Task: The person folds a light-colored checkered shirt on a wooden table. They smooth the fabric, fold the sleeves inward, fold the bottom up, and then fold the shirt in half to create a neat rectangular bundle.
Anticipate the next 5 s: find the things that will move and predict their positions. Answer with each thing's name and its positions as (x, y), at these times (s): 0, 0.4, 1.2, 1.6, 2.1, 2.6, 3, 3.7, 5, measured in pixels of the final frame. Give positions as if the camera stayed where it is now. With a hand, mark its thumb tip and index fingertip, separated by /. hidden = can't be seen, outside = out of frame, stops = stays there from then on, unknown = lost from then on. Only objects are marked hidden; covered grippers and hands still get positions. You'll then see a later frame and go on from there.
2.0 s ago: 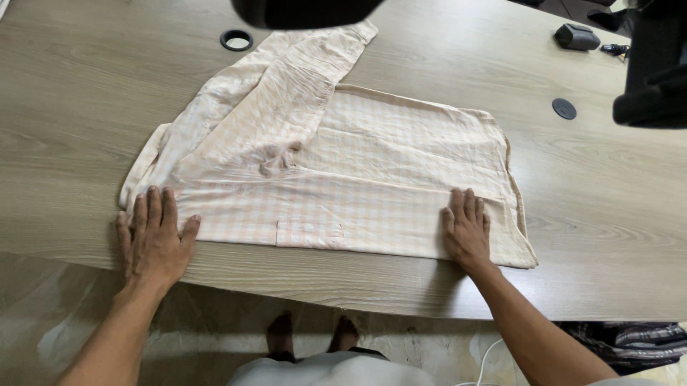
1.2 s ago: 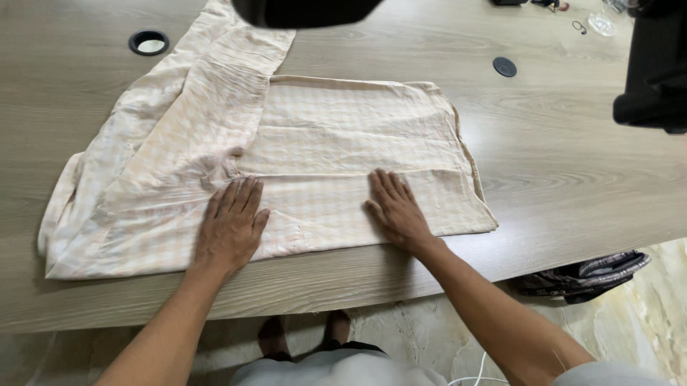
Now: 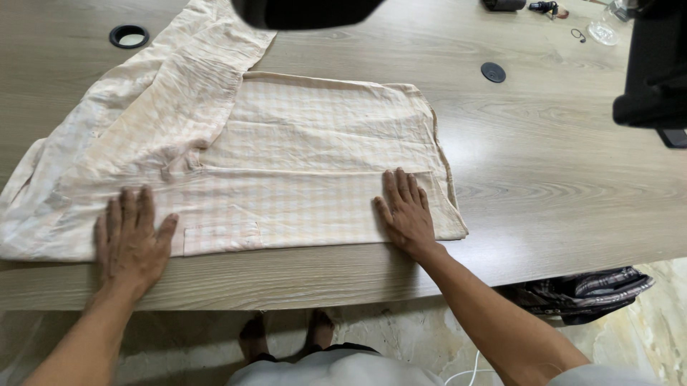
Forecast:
light peach checkered shirt: (242, 161) (242, 161) (242, 161) (242, 161) (221, 149) (209, 141) (210, 151) (238, 155) (244, 158)
left hand: (174, 218)/(144, 186) (116, 234)/(84, 206) (196, 186)/(201, 166) (206, 173)/(213, 158) (207, 175)/(212, 153) (208, 175)/(218, 158) (209, 167)/(217, 158) (169, 158)/(177, 151) (119, 175)/(136, 171)
right hand: (377, 200)/(390, 171) (396, 194)/(419, 170) (277, 132)/(293, 124) (249, 89)/(265, 89) (216, 47)/(221, 57) outside outside (419, 148)/(414, 150) (472, 171)/(468, 174)

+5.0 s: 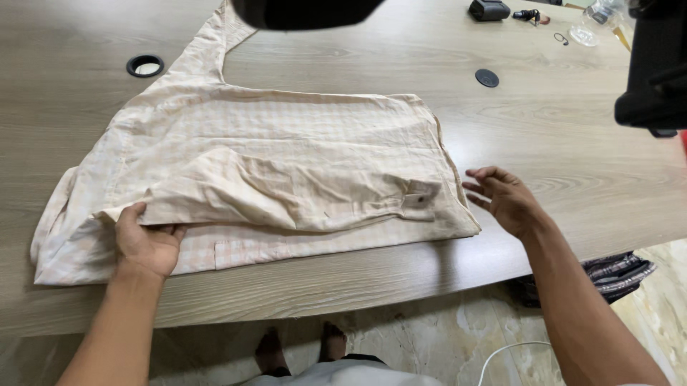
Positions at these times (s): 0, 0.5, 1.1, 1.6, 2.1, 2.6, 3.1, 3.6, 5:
left hand: (142, 203)/(156, 198) (149, 216)/(163, 211) (137, 221)/(150, 217) (100, 242)/(101, 251) (108, 245)/(74, 260) (100, 248)/(88, 248) (240, 207)/(232, 178) (251, 213)/(233, 180) (271, 208)/(253, 177)
right hand: (479, 175)/(476, 177) (412, 188)/(410, 199) (452, 195)/(447, 199) (459, 199)/(461, 190) (456, 210)/(465, 202) (463, 207)/(471, 198) (336, 200)/(334, 183) (316, 215)/(328, 181) (447, 177)/(453, 177)

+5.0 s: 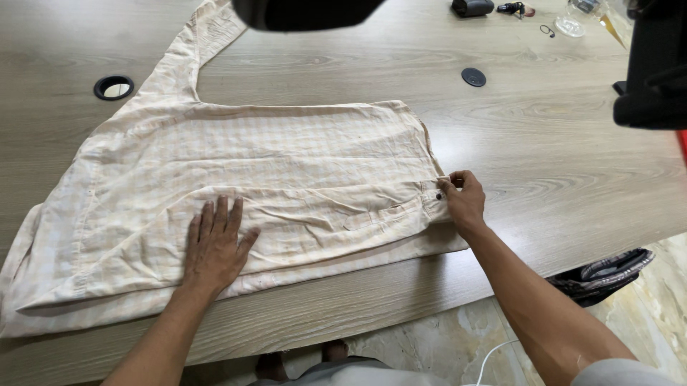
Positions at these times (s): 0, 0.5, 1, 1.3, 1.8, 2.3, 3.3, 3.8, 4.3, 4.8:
left hand: (258, 229)/(238, 198) (305, 243)/(298, 215) (250, 239)/(237, 204) (206, 235)/(194, 208) (272, 252)/(265, 221) (245, 258)/(234, 227) (152, 305)/(123, 271) (253, 330)/(243, 284) (112, 353)/(86, 311) (290, 318)/(281, 277)
right hand: (440, 182)/(446, 182) (322, 233)/(328, 201) (372, 219)/(381, 191) (398, 204)/(408, 182) (332, 235)/(336, 203) (350, 241)/(358, 210) (409, 259)/(417, 226) (358, 297)/(363, 254) (444, 280)/(453, 245) (315, 308)/(324, 263)

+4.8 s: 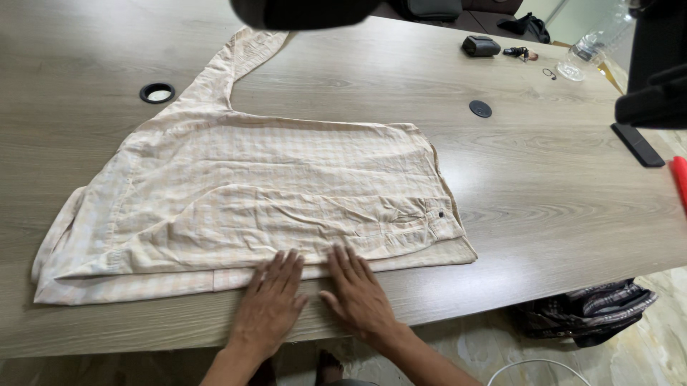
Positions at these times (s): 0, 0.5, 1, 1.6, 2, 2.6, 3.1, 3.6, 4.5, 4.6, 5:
light peach checkered shirt: (263, 198) (263, 198) (263, 196) (268, 198) (269, 196) (269, 196) (269, 196) (269, 196) (269, 196) (269, 196) (281, 191)
left hand: (302, 294)/(298, 256) (182, 299)/(170, 255) (105, 288)/(64, 275) (71, 281)/(57, 293) unknown
right hand: (324, 292)/(335, 252) (416, 275)/(427, 241) (465, 251)/(482, 238) (470, 267)/(475, 277) (465, 248)/(491, 242) (345, 254)/(352, 221) (401, 251)/(412, 220) (390, 244)/(399, 214) (415, 144)/(427, 133) (412, 142)/(424, 130) (405, 132)/(406, 133)

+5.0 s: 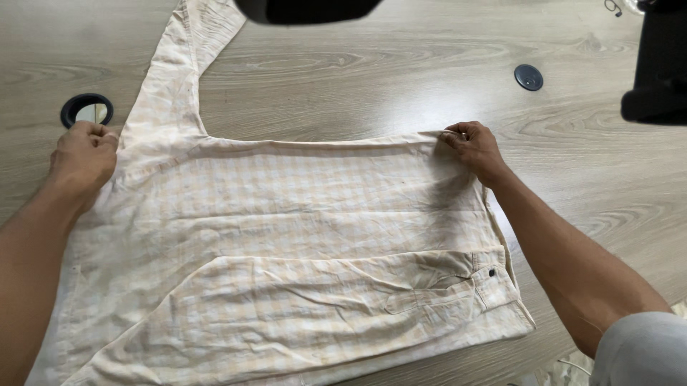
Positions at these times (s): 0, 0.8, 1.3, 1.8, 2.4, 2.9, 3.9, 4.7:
light peach checkered shirt: (284, 247) (266, 308) (265, 323) (249, 328) (264, 294) (267, 289) (256, 318) outside
left hand: (120, 136)/(109, 138) (86, 291)/(68, 285) (93, 326)/(87, 309) (39, 346)/(57, 328) (118, 196)/(98, 181) (186, 187)/(182, 187) (192, 304)/(204, 283) outside
right hand: (443, 136)/(443, 134) (504, 240)/(502, 233) (512, 279)/(505, 267) (394, 247)/(383, 241) (263, 247)/(255, 238) (235, 193)/(243, 186) (183, 228)/(205, 218) outside

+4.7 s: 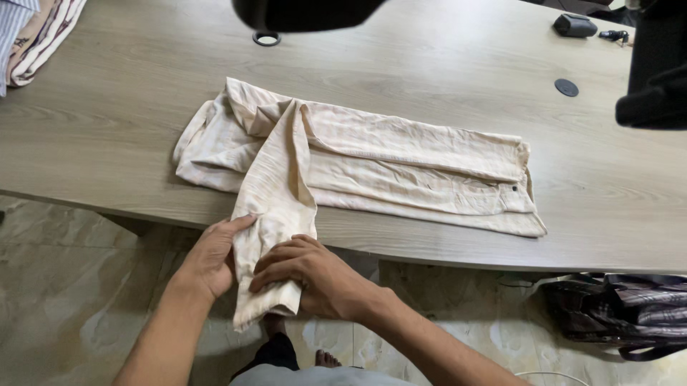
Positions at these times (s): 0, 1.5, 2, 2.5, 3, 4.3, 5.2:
light peach checkered shirt: (349, 166) (343, 175) (346, 171) (337, 163) (324, 157) (341, 179) (341, 177)
left hand: (254, 213)/(262, 212) (217, 232)/(228, 228) (220, 164)/(222, 160) (231, 118)/(224, 101) (229, 113)/(242, 110) (292, 156)/(281, 138) (349, 150)/(341, 129)
right hand: (283, 302)/(251, 289) (313, 261)/(309, 256) (309, 181)/(311, 182) (312, 176)/(312, 185) (319, 178)/(318, 187) (499, 191)/(500, 195) (449, 154)/(465, 140)

